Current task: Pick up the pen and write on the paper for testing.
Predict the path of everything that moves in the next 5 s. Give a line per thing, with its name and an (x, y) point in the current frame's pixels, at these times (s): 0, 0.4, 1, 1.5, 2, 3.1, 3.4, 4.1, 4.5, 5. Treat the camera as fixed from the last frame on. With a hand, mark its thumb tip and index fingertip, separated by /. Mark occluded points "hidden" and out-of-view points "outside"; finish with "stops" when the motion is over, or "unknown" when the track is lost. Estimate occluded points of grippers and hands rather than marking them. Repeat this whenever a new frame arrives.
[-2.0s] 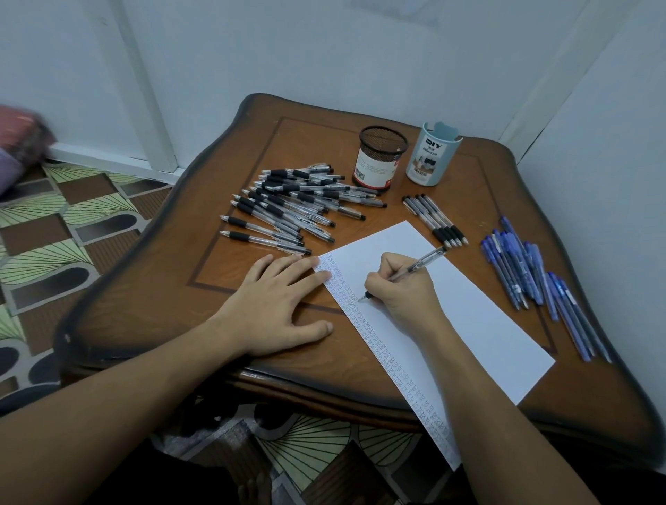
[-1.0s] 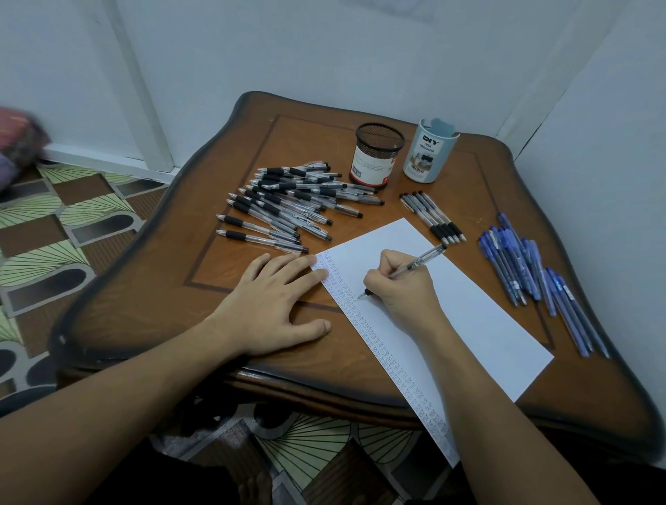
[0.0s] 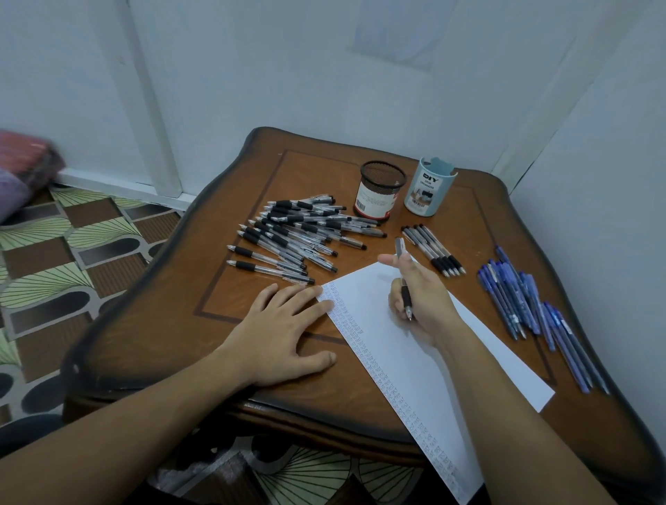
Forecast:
clear pen with black grip: (404, 279) (414, 268) hidden hidden hidden hidden hidden hidden hidden hidden
clear pen with black grip: (333, 236) (333, 236) (333, 236) (374, 223) (420, 255) (391, 290) (390, 293) (387, 293) stops
right hand: (402, 251)/(376, 260) (408, 247)/(390, 251) (394, 236)/(392, 228) (394, 218)/(389, 220) (430, 217)/(435, 197) (352, 286)/(358, 290) (353, 299)/(370, 308) stops

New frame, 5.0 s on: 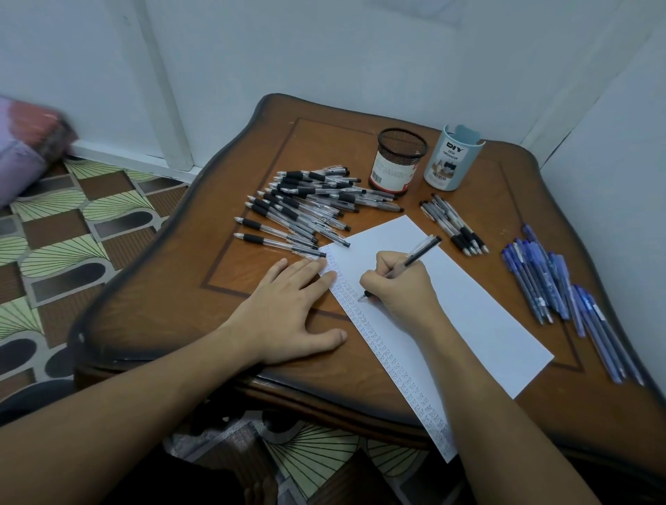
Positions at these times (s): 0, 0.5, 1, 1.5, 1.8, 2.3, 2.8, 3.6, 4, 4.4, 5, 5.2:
clear pen with black grip: (401, 269) (400, 268) (403, 266) (404, 268) (402, 268) (403, 268) (427, 258) (438, 232) (452, 221) hidden hidden hidden
clear pen with black grip: (370, 202) (370, 202) (370, 202) (370, 202) (370, 202) (370, 202) (370, 202) (370, 202) (370, 202) (367, 203) (459, 226) (440, 239)
right hand: (363, 279)/(389, 285) (364, 278)/(391, 285) (366, 273)/(392, 283) (366, 275)/(393, 284) (365, 274)/(391, 285) (366, 276)/(392, 284) (394, 247)/(394, 264) (422, 209)/(426, 225) (446, 202)/(451, 201) (395, 211)/(392, 209) (473, 170)/(464, 160) (437, 190)/(431, 190)

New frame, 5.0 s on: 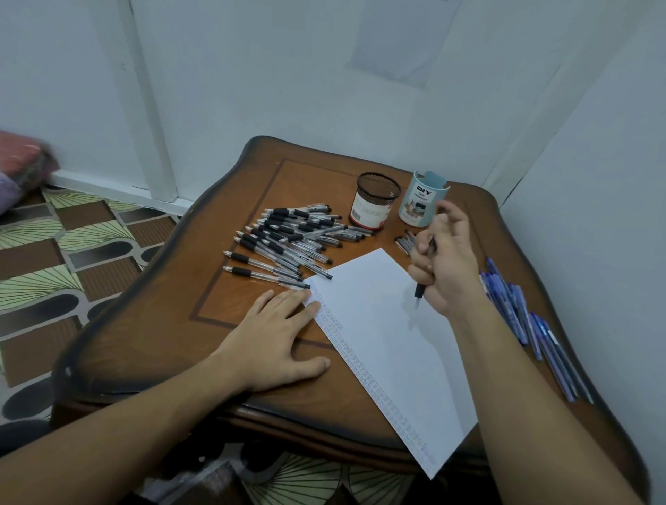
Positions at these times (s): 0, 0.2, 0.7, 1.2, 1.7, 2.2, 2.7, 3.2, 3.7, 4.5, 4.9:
clear pen with black grip: (428, 262) (413, 274) (382, 283) (386, 305) (384, 305) (387, 303) (385, 305) (389, 303) (402, 296) (398, 272) (430, 253)
right hand: (438, 214)/(430, 206) (409, 231)/(403, 231) (396, 261)/(358, 277) (345, 305)/(364, 315) (351, 307)/(374, 319) (354, 306)/(373, 317) (354, 307)/(373, 318) (359, 305)/(376, 316) (371, 295)/(384, 307) (398, 248)/(383, 257) (430, 243)/(431, 243)

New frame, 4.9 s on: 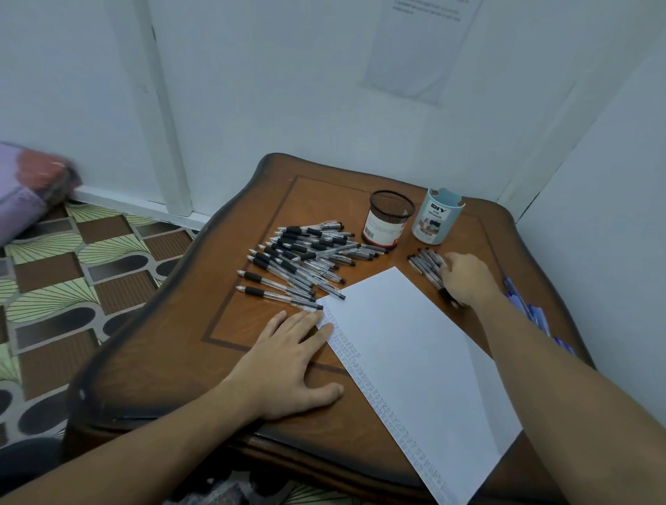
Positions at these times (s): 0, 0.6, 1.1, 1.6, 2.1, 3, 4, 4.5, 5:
clear pen with black grip: (314, 280) (319, 279) (417, 308) (407, 326) (416, 313) (407, 333) stops
right hand: (446, 262)/(446, 262) (340, 289)/(341, 288) (434, 260)/(424, 250) (401, 281)/(402, 266) (441, 282)/(394, 302) (362, 336)/(384, 350) (363, 338)/(388, 349) stops

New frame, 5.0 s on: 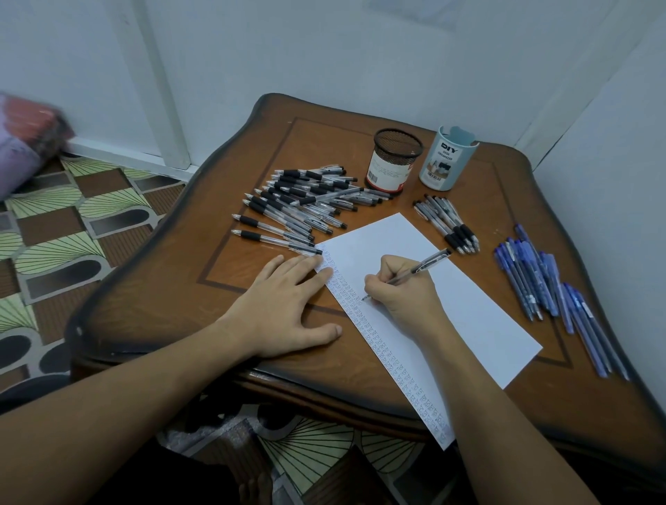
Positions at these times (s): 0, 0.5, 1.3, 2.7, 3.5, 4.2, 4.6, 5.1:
clear pen with black grip: (407, 275) (425, 269) (422, 246) hidden hidden hidden hidden hidden
clear pen with black grip: hidden hidden hidden (413, 203) (434, 243) (406, 273) stops
right hand: (367, 281)/(392, 291) (381, 266)/(396, 279) (417, 218)/(399, 226) (447, 178)/(441, 175) (461, 212)/(398, 233) (362, 278)/(382, 291) (363, 285)/(388, 295) (366, 282)/(393, 291)

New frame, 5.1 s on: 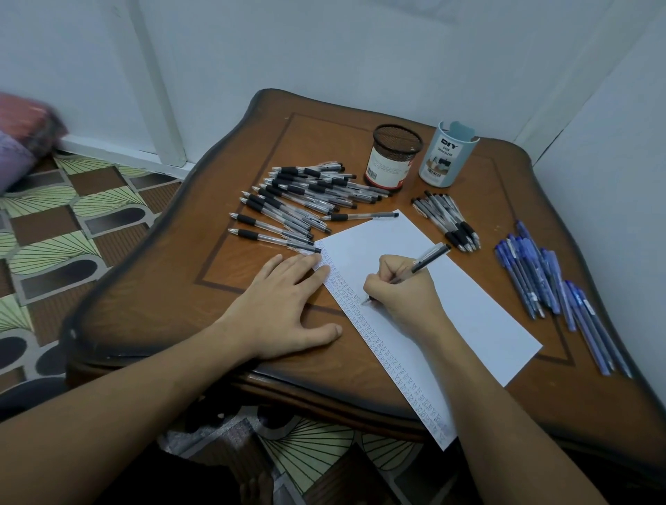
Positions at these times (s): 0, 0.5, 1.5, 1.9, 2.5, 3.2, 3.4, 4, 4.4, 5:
clear pen with black grip: (406, 275) (406, 276) (425, 266) (409, 259) (457, 202) hidden hidden hidden hidden hidden
clear pen with black grip: (360, 217) (360, 217) (360, 217) (360, 217) (360, 217) (360, 215) (369, 203) (418, 248) (425, 243) (418, 279)
right hand: (366, 281)/(394, 290) (368, 282)/(395, 290) (386, 263)/(395, 278) (409, 227)/(388, 237) (447, 193)/(448, 194) (387, 214)/(381, 212) (392, 203)/(396, 200) (420, 194)/(415, 185) (436, 212)/(395, 235) (362, 286)/(384, 295)

